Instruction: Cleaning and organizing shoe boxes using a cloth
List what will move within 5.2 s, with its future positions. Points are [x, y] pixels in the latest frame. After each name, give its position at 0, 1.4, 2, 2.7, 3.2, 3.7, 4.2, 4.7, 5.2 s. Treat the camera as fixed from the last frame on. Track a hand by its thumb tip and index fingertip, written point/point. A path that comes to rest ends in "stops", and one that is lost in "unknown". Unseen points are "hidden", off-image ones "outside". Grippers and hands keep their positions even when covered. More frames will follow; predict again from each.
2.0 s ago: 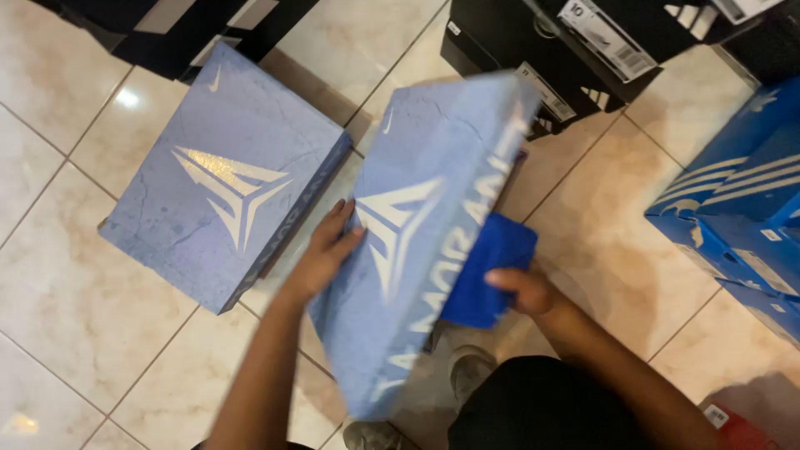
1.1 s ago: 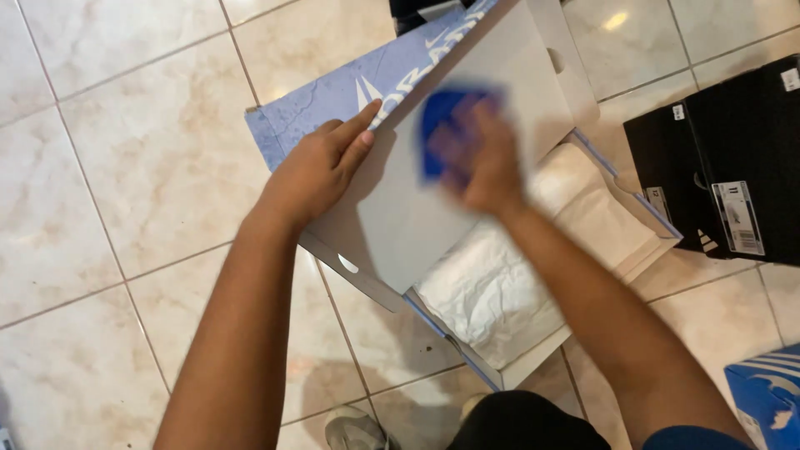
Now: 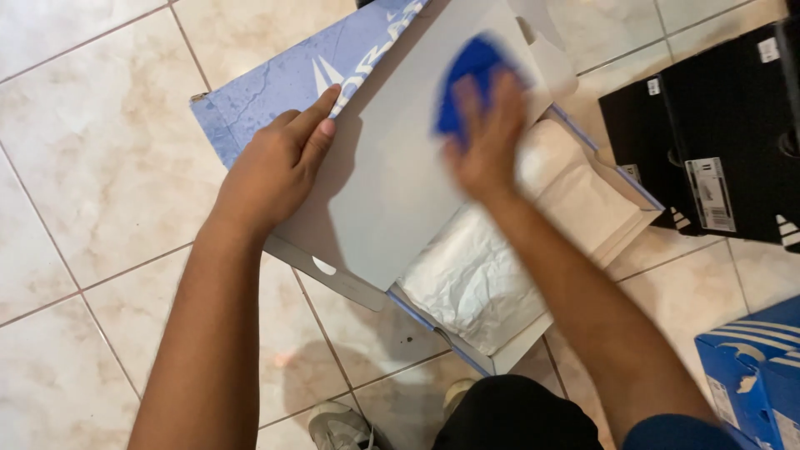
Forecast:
blue cleaning cloth: [478, 85] [531, 321] [614, 406] [795, 372] [719, 329] [744, 305] [494, 90] [502, 212] [595, 279]
lavender Nike Ja shoe box: [481, 212] [501, 255] [653, 333] outside outside [678, 236] stops
lavender Nike Ja shoe box: [281, 90] [281, 90] [281, 90] [281, 90] [281, 90] [281, 90] [354, 131] [391, 234] [420, 277]
left hand: [330, 126]/[337, 90] [480, 272]/[462, 227] [665, 332]/[670, 272] [748, 268]/[751, 229] [699, 282]/[747, 279] [574, 245]/[582, 240] [339, 213]/[324, 175] [293, 282]/[277, 256] [334, 328]/[318, 291]
right hand: [444, 142]/[450, 102] [513, 325]/[517, 308] [594, 391]/[595, 388] [756, 366]/[794, 373] [720, 344]/[741, 329] [723, 317]/[785, 303] [493, 130]/[504, 83] [510, 220]/[498, 214] [602, 305]/[598, 304]

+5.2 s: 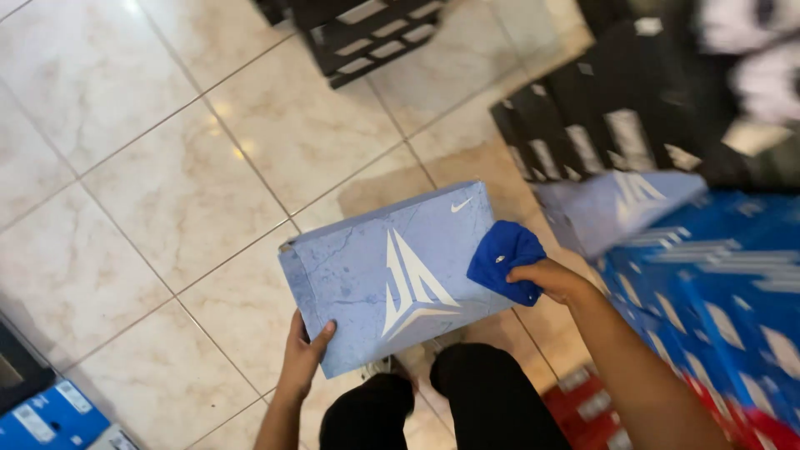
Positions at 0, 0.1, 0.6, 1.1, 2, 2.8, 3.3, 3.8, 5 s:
blue cleaning cloth: [506, 261] [532, 280] [635, 236] [637, 214] [643, 223] [682, 172] [669, 175] outside [715, 248]
lavender Nike Ja shoe box: [398, 278] [417, 296] [513, 257] [507, 259] [514, 268] [591, 236] [636, 209] stops
left hand: [331, 329]/[317, 307] [359, 335]/[342, 311] [490, 277]/[471, 260] [495, 271]/[468, 257] [495, 268]/[476, 253] [557, 227]/[537, 233] [573, 253]/[554, 251] outside [724, 220]/[725, 198]
right hand: [512, 279]/[511, 278] [540, 292]/[537, 292] [642, 245]/[635, 247] [643, 225]/[642, 226] [645, 230]/[649, 230] [679, 186]/[707, 165] [666, 197]/[674, 187] outside [714, 253]/[712, 257]

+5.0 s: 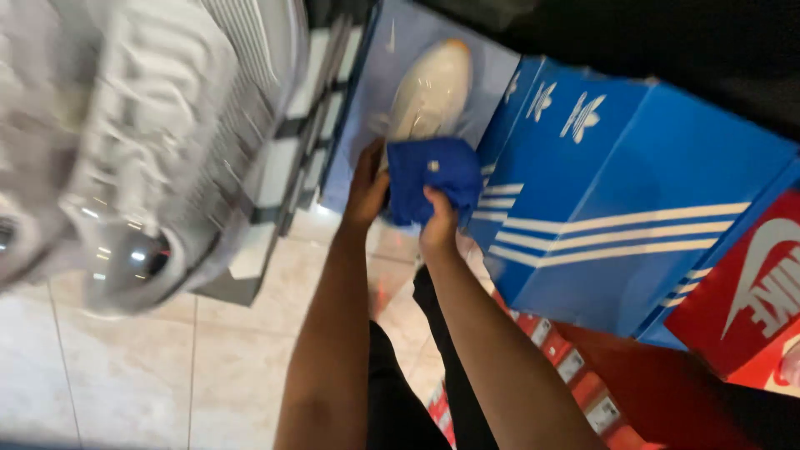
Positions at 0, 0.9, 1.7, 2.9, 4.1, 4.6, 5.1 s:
blue cleaning cloth: [432, 179] [602, 385] [724, 449] outside [613, 395] [611, 357] [625, 292]
cream sneaker with green swoosh: [425, 110] [290, 189] stops
red Nike box with pink and white sneaker on top: hidden hidden hidden outside [795, 426] [559, 156] [533, 107]
left hand: [394, 178]/[385, 145] [563, 303]/[568, 274] outside outside/[758, 200] [423, 264]/[420, 206] [397, 163]/[352, 147] [408, 180]/[377, 169]
right hand: [430, 191]/[442, 182] [621, 405]/[671, 352] outside/[718, 441] outside [616, 419]/[649, 367] [611, 378]/[648, 314] [618, 307]/[645, 241]

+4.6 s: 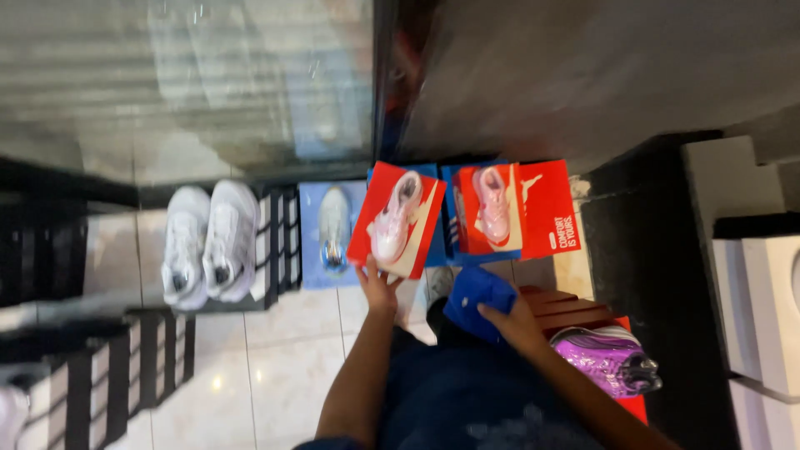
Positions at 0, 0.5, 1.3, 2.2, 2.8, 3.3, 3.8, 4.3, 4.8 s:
blue cleaning cloth: [479, 301] [468, 271] [432, 299] outside outside [252, 413] [240, 404] [312, 404] [322, 389]
red Nike box with pink and white sneaker on top: [396, 220] [398, 221] [390, 246] [459, 264] stops
left hand: [369, 248]/[354, 255] [378, 258]/[368, 266] [374, 290]/[346, 292] outside outside outside outside [237, 382]/[233, 373] [239, 403]/[239, 399]
right hand: [474, 303]/[490, 281] [463, 274]/[470, 251] [425, 299]/[426, 284] outside/[390, 443] outside [236, 423]/[253, 386] [225, 406]/[246, 381] [300, 405]/[334, 377] [315, 397]/[342, 368]

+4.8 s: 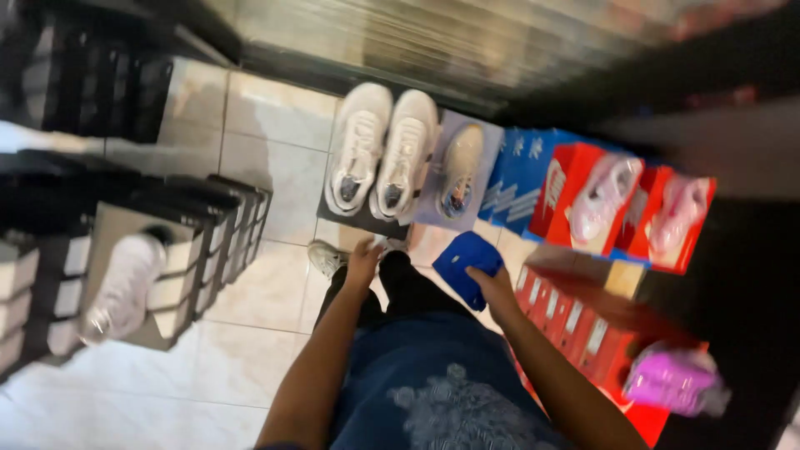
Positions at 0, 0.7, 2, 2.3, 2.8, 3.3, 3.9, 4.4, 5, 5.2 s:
blue cleaning cloth: [468, 266] [451, 278] [407, 259] [365, 271] [376, 264] [378, 271] [394, 316] [382, 314] [361, 311] [324, 259]
stack of black Adidas shoe boxes: [372, 188] [372, 188] [372, 188] [372, 188] [372, 188] [366, 189] [343, 225] [323, 260] [307, 363] [307, 363]
white Adidas sneaker: [405, 154] [405, 154] [405, 154] [405, 154] [405, 154] [405, 154] [405, 154] [405, 154] [405, 154] [369, 304]
left hand: [381, 247]/[373, 242] [371, 269]/[367, 265] [332, 285]/[330, 282] [351, 266]/[352, 265] [370, 222]/[370, 218] [350, 222]/[352, 221] [321, 248]/[325, 247] [284, 299]/[287, 300] [283, 393]/[281, 379] [294, 387]/[295, 372]
right hand: [468, 271]/[485, 256] [447, 278]/[461, 261] [405, 266]/[422, 248] [363, 272]/[375, 262] [374, 268]/[379, 264] [374, 280]/[378, 273] [408, 316]/[411, 307] [436, 349]/[432, 341] [360, 305]/[354, 287] [340, 280]/[325, 259]

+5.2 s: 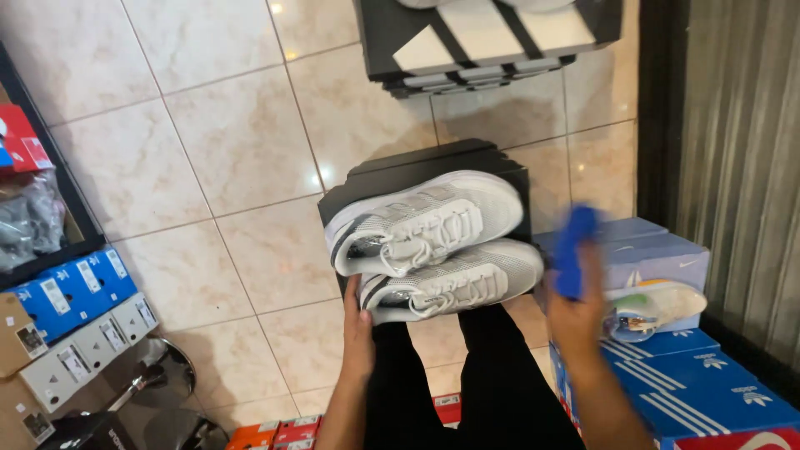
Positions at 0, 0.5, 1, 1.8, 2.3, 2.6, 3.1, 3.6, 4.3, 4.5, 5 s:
blue cleaning cloth: [575, 250] [577, 247] outside outside outside outside hidden outside hidden hidden outside
white Adidas sneaker: [452, 283] [453, 265] [508, 247] [457, 229] [414, 213] [397, 207] [486, 263] [468, 222] [501, 264] [442, 235] [391, 180]
left hand: [366, 312]/[360, 278] [369, 372]/[356, 317] outside/[485, 388] outside/[463, 400] outside outside outside outside outside outside outside
right hand: [551, 286]/[581, 254] [596, 290]/[574, 269] outside/[773, 333] outside outside outside unknown

